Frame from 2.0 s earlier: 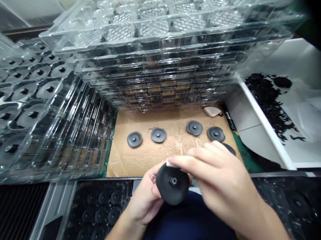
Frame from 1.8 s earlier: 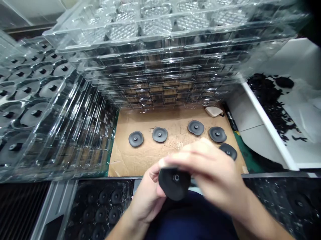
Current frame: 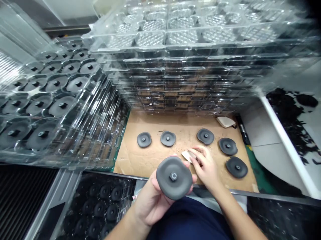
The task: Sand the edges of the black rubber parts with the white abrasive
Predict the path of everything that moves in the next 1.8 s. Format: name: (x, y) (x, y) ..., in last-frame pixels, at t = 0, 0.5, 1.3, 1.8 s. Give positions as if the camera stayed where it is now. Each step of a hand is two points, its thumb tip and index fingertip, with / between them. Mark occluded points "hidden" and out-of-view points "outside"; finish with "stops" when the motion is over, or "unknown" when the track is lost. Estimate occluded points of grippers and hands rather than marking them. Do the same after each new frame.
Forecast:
black rubber disc: (174, 177) (171, 186) outside outside
left hand: (162, 180)/(177, 162) (152, 190)/(173, 165) outside/(159, 232) outside
right hand: (193, 155)/(188, 150) (196, 166)/(191, 159) outside outside

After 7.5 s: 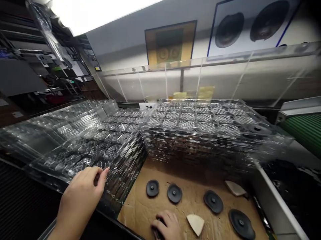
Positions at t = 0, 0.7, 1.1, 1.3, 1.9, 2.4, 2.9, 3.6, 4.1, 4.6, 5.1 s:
black rubber disc: (157, 233) (161, 232) (180, 231) outside outside outside (170, 215) (175, 221) (185, 228) (181, 225) (177, 221)
white wedge-shaped abrasive pad: (196, 224) (196, 224) (196, 224) (196, 224) (196, 224) (196, 224) (194, 228) (174, 237) (194, 225) (196, 232) (198, 237)
clear plastic tray: (98, 139) (104, 145) (116, 141) stops
left hand: (108, 169)/(103, 177) (106, 183)/(109, 170) (148, 234)/(154, 225) outside/(185, 224) outside outside/(194, 234) (162, 208)/(168, 198) (181, 224)/(182, 207) (179, 229)/(188, 212) unknown
right hand: (154, 231)/(153, 224) (160, 236)/(151, 226) (169, 235)/(166, 219) outside/(188, 218) outside/(178, 225) outside/(179, 224) (197, 228)/(193, 219) (179, 226)/(170, 213) (198, 235)/(187, 222) (182, 225)/(171, 219) outside/(195, 224)

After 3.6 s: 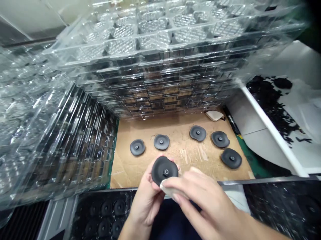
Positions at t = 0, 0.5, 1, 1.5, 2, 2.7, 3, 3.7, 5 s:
black rubber disc: (165, 172) (178, 177) (173, 176) (167, 175) (169, 175) (166, 173) (173, 172) (184, 183) (176, 181)
white wedge-shaped abrasive pad: (168, 189) (187, 166) (186, 164) (186, 162) (189, 146) (197, 167) (192, 165) (195, 197) (186, 173)
left hand: (173, 174)/(170, 154) (173, 186)/(177, 157) unknown
right hand: (172, 182)/(157, 174) (196, 179)/(180, 172) (176, 184)/(159, 183) (188, 166)/(183, 156) (188, 148)/(184, 142) (193, 166)/(187, 162) (193, 163)/(187, 159) (203, 195)/(187, 196) (194, 174)/(179, 171)

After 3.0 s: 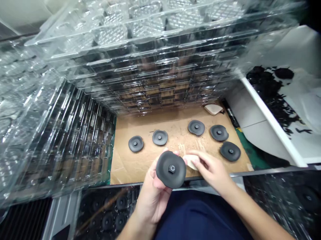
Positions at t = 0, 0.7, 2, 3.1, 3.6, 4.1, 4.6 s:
black rubber disc: (171, 169) (183, 180) (175, 178) (173, 175) (180, 179) (182, 182) (173, 170)
white wedge-shaped abrasive pad: (191, 161) (197, 194) (188, 171) (183, 193) (182, 162) (179, 157) (185, 152)
left hand: (162, 176)/(168, 151) (186, 182)/(181, 157) (181, 190)/(173, 157) (180, 180)/(172, 155) (181, 178)/(178, 156) (173, 180)/(183, 163) (161, 174)/(174, 158)
right hand: (192, 160)/(186, 156) (202, 191)/(185, 192) (193, 170)/(177, 168) (180, 187)/(163, 187) (198, 177)/(181, 175) (191, 159)/(176, 158) (187, 158)/(186, 147)

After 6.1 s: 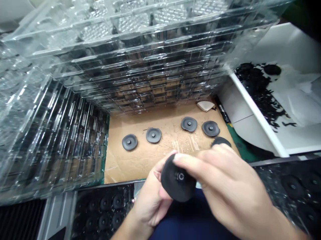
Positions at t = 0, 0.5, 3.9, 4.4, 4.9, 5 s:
black rubber disc: (179, 177) (173, 181) (174, 189) (167, 182) (159, 176) (156, 176)
white wedge-shaped abrasive pad: (177, 158) (161, 158) (178, 160) (150, 188) (169, 147) (171, 157)
left hand: (178, 172)/(179, 154) (169, 180)/(174, 155) (177, 195)/(183, 168) unknown
right hand: (198, 173)/(178, 168) (182, 162)/(161, 166) (185, 160)/(176, 160) (171, 179)/(154, 188) (175, 153)/(162, 152) (177, 157)/(169, 156)

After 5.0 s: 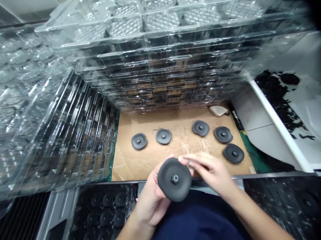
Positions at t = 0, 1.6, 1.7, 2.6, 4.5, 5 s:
black rubber disc: (175, 179) (177, 177) (176, 178) (178, 174) (181, 171) hidden
white wedge-shaped abrasive pad: (184, 160) (186, 147) (189, 147) (172, 158) (182, 145) (198, 146)
left hand: (173, 191)/(173, 160) (175, 180)/(183, 161) (172, 181)/(181, 160) (173, 178)/(177, 163) (173, 172)/(183, 153) unknown
right hand: (190, 160)/(181, 158) (198, 153)/(182, 153) (197, 152)/(183, 150) (191, 163)/(173, 168) (198, 153)/(180, 156) (201, 157)/(187, 152)

